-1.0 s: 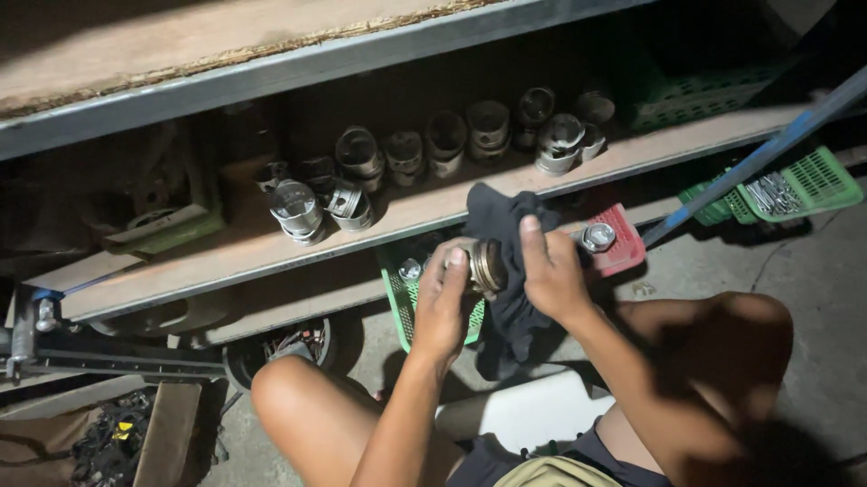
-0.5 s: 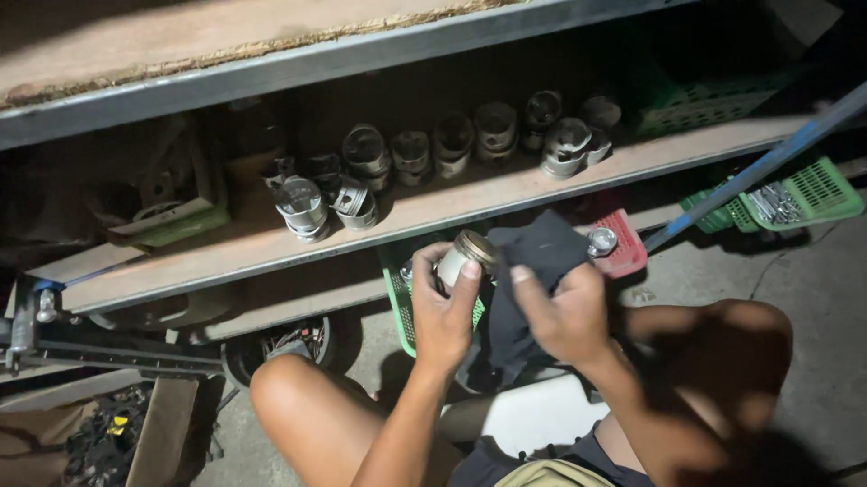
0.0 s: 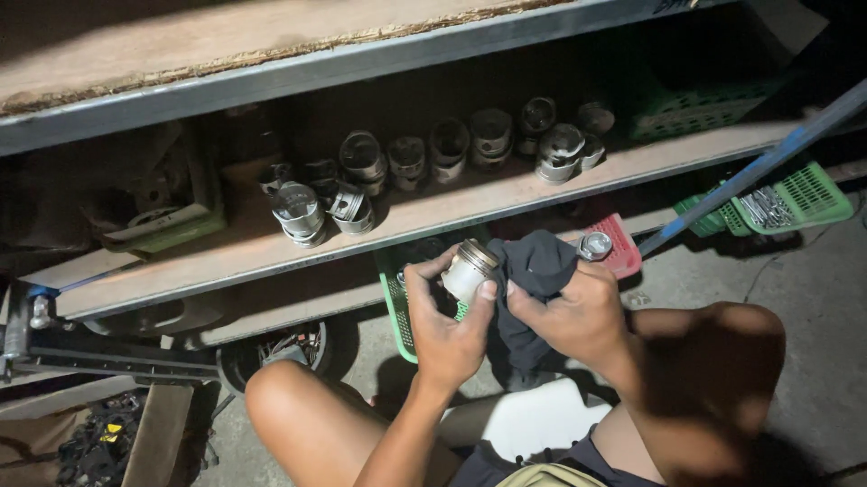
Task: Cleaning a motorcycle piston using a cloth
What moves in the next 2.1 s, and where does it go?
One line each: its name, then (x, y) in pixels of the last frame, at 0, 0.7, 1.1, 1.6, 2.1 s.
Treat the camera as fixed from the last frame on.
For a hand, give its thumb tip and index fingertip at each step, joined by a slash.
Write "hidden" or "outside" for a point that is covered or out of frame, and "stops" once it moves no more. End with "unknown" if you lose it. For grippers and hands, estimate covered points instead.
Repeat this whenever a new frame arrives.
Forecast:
metal motorcycle piston: (469, 271) (473, 279) (482, 289) (486, 289) (475, 285)
dark cloth: (531, 291) (543, 303) (547, 304) (549, 302) (554, 314)
left hand: (492, 286)/(452, 260) (488, 291)/(461, 254) (505, 311)/(465, 266) (511, 311)/(467, 256) (477, 306)/(465, 259)
right hand: (500, 283)/(511, 272) (566, 284)/(550, 294) (524, 309)/(531, 287) (535, 308)/(536, 294) (540, 321)/(534, 300)

